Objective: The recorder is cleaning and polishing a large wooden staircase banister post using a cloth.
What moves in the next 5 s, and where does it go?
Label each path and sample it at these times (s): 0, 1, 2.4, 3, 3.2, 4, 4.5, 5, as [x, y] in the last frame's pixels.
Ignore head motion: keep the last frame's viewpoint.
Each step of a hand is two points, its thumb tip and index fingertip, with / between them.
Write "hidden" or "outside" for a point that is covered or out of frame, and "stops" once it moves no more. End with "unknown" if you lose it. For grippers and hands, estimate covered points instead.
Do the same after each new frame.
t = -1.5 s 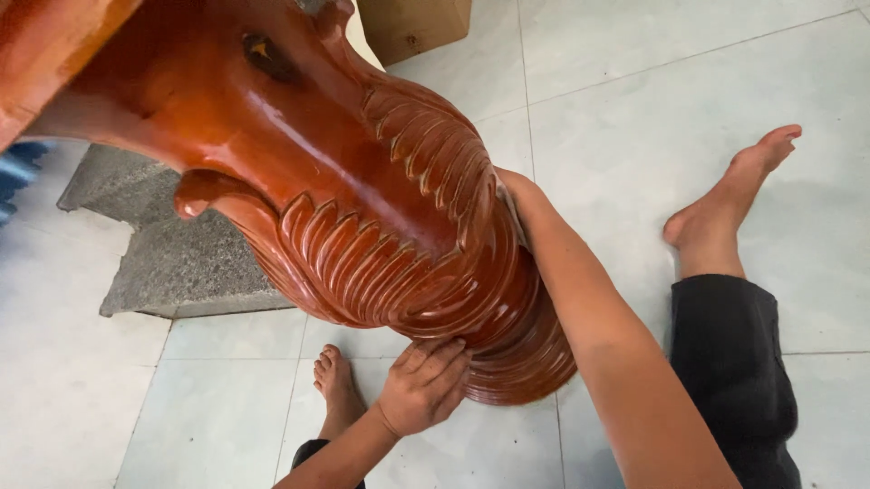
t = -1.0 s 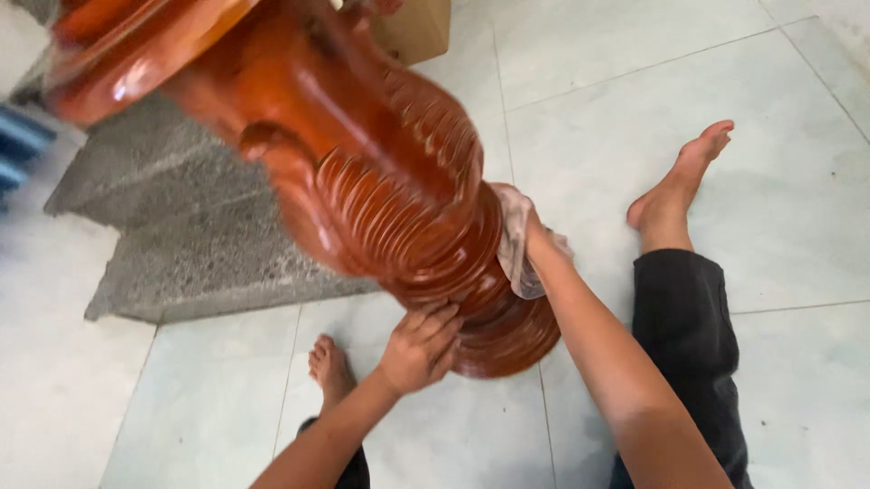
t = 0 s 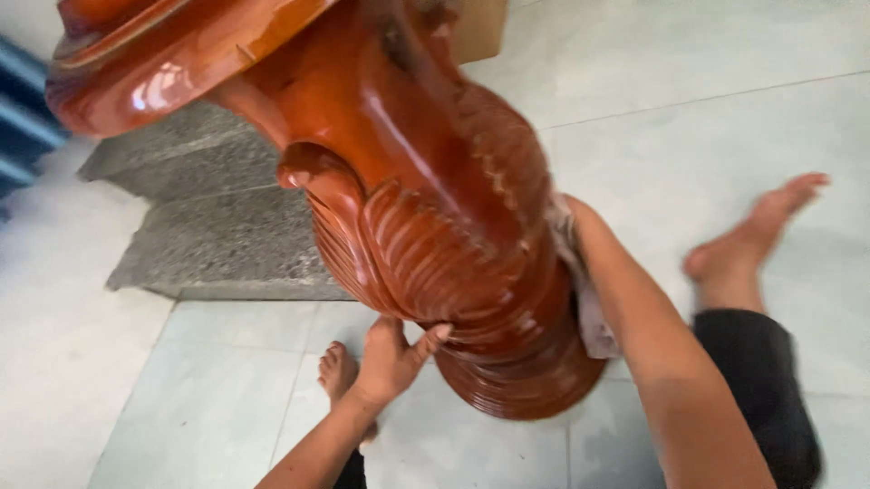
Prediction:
pale pinkish-gray cleaning cloth: [582, 285] [592, 280] [488, 391] [478, 383] [481, 384] [466, 410] [439, 401] [437, 333]
left hand: [444, 329]/[417, 303] [458, 309]/[420, 284] [473, 385]/[480, 355] [474, 371]/[475, 346] [474, 368]/[477, 341] [519, 363]/[514, 323] [426, 331]/[419, 301] [423, 257]/[412, 243]
right hand: [499, 199]/[492, 191] [605, 351]/[606, 330] [540, 352]/[527, 335] [523, 360]/[502, 328] [521, 364]/[501, 329] [547, 344]/[533, 309] [460, 358]/[427, 309] [560, 303]/[554, 264]

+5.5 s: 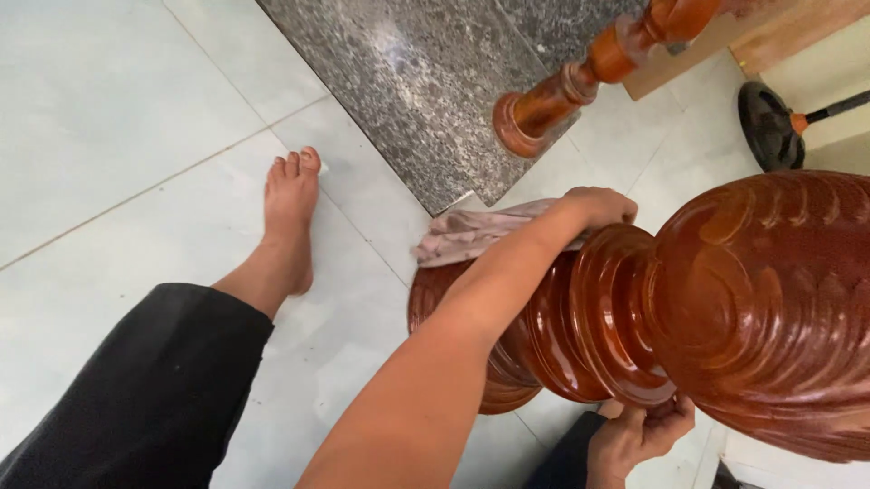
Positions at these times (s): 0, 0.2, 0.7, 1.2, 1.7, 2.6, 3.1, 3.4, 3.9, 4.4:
pale pinkish-gray cleaning cloth: [489, 231] [474, 241] [459, 258] [453, 281] [442, 282] [449, 259] [435, 314] [431, 311] [434, 288] [435, 348]
left hand: [625, 229]/[627, 226] [619, 240]/[621, 237] [484, 303]/[494, 252] [500, 343]/[495, 311] [489, 316]/[501, 287] [520, 237]/[518, 232] [475, 325]/[469, 302] [475, 315]/[470, 296] [472, 275]/[473, 267] [480, 362]/[471, 338]
right hand: [643, 395]/[679, 387] [629, 392]/[670, 380] [642, 367]/[689, 363] [627, 366]/[683, 354] [630, 373]/[686, 365] [642, 383]/[683, 367] [633, 388]/[693, 381] [633, 389]/[693, 379] [638, 388]/[705, 379] [632, 393]/[701, 384]

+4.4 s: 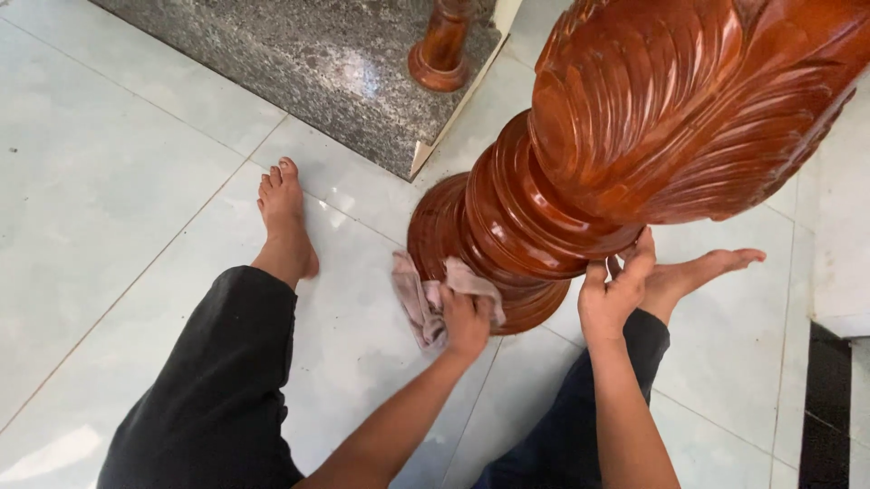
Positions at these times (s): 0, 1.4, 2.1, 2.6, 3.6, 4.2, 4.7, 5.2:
pale pinkish-gray cleaning cloth: [439, 295] [443, 264] [442, 300] [444, 262] [462, 335] [520, 295] [512, 299] [544, 306]
left hand: [481, 291]/[468, 276] [455, 219]/[455, 224] [483, 284]/[457, 256] [474, 206]/[479, 186] [539, 371]/[554, 325] [491, 298]/[488, 283] [499, 327]/[511, 296] [506, 319]/[487, 270]
right hand: [601, 259]/[649, 224] [608, 259]/[653, 223] [607, 262]/[654, 228] [608, 260]/[655, 228] [539, 336]/[529, 324] [531, 300]/[568, 282] [546, 282]/[577, 266] [573, 208]/[563, 206]

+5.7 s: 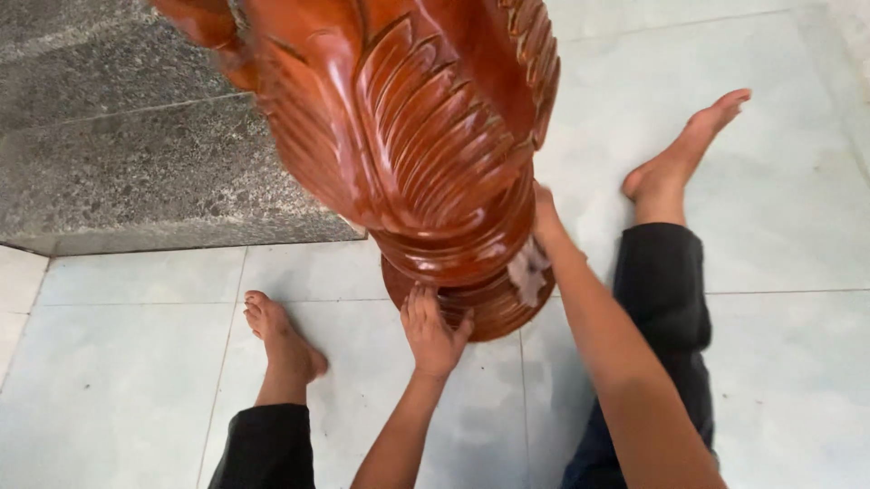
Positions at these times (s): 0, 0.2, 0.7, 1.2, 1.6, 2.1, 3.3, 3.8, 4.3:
pale pinkish-gray cleaning cloth: [530, 269] [515, 286] [497, 340] [534, 333] [535, 301] [534, 312] [524, 313] [528, 307] [508, 324]
left hand: [468, 311]/[427, 280] [465, 320]/[434, 281] [444, 345]/[444, 333] [512, 364]/[499, 340] [532, 331]/[530, 318] [522, 308]/[521, 292] [507, 354]/[509, 338] [508, 335]/[511, 317] [475, 360]/[477, 346]
right hand: [516, 187]/[510, 182] [519, 252]/[519, 228] [444, 357]/[430, 355] [555, 290]/[552, 281] [537, 238]/[535, 235] [520, 207]/[520, 209] [528, 252]/[538, 227] [529, 219]/[537, 202] [490, 284]/[493, 281]

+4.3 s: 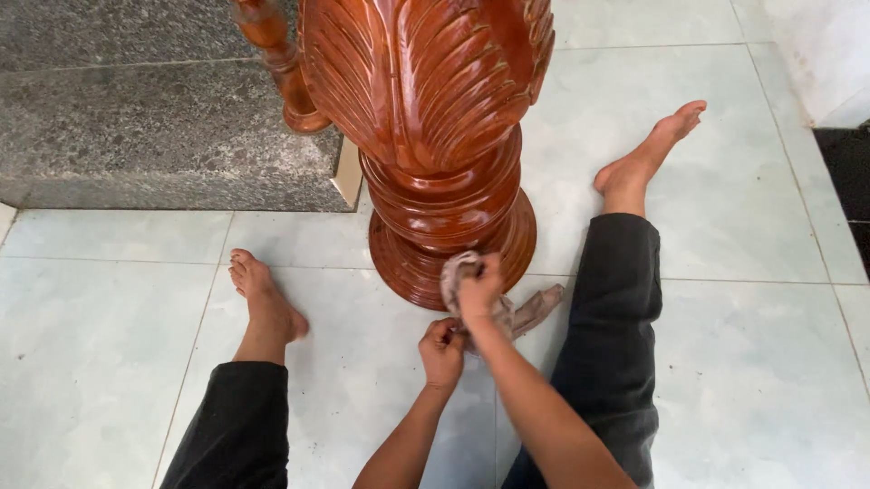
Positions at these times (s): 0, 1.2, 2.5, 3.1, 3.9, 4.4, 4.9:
pale pinkish-gray cleaning cloth: [489, 302] [480, 303] [471, 317] [454, 309] [464, 312] [480, 309] [490, 301]
left hand: [457, 334]/[460, 322] [446, 314]/[448, 310] [449, 312]/[447, 293] [431, 272]/[397, 261] [451, 293]/[393, 260] [496, 326]/[501, 299] [516, 308]/[506, 280]
right hand: [475, 264]/[478, 262] [505, 245]/[512, 240] [510, 295]/[507, 280] [468, 275]/[472, 273] [477, 294]/[476, 288] [509, 259]/[513, 258] [518, 235]/[518, 227]

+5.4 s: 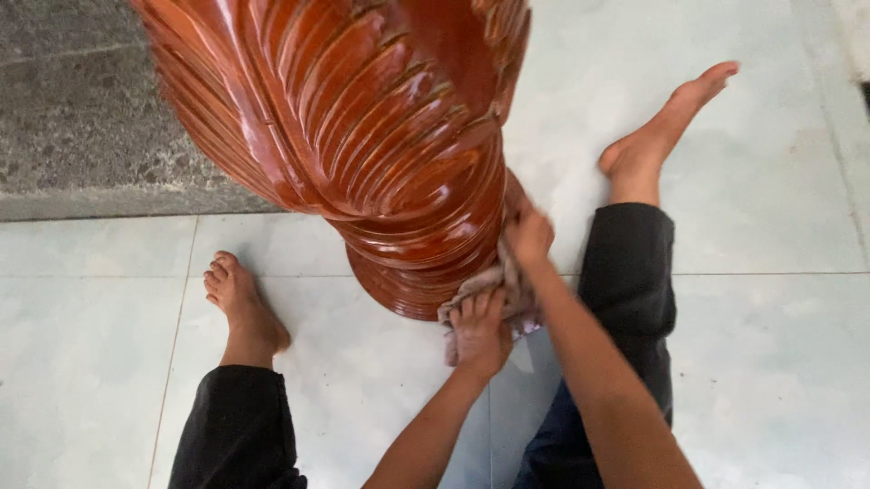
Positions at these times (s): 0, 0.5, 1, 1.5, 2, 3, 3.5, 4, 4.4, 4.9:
pale pinkish-gray cleaning cloth: [489, 296] [490, 309] [483, 306] [490, 291] [447, 319] [465, 306] [432, 325] [439, 318] [436, 325] [426, 322]
left hand: [504, 323]/[501, 286] [494, 327]/[497, 319] [494, 319]/[497, 302] [503, 313]/[511, 281] [434, 326]/[438, 310] [445, 313]/[448, 287] [405, 304]/[395, 286] [430, 313]/[423, 300] [422, 312]/[411, 292] [401, 296]/[403, 286]
right hand: [513, 217]/[516, 211] [506, 263]/[505, 251] [510, 257]/[509, 234] [520, 214]/[512, 176] [455, 314]/[448, 285] [500, 262]/[507, 256] [469, 328]/[474, 319] [459, 286]/[470, 259] [454, 305]/[444, 280] [436, 319]/[414, 281]

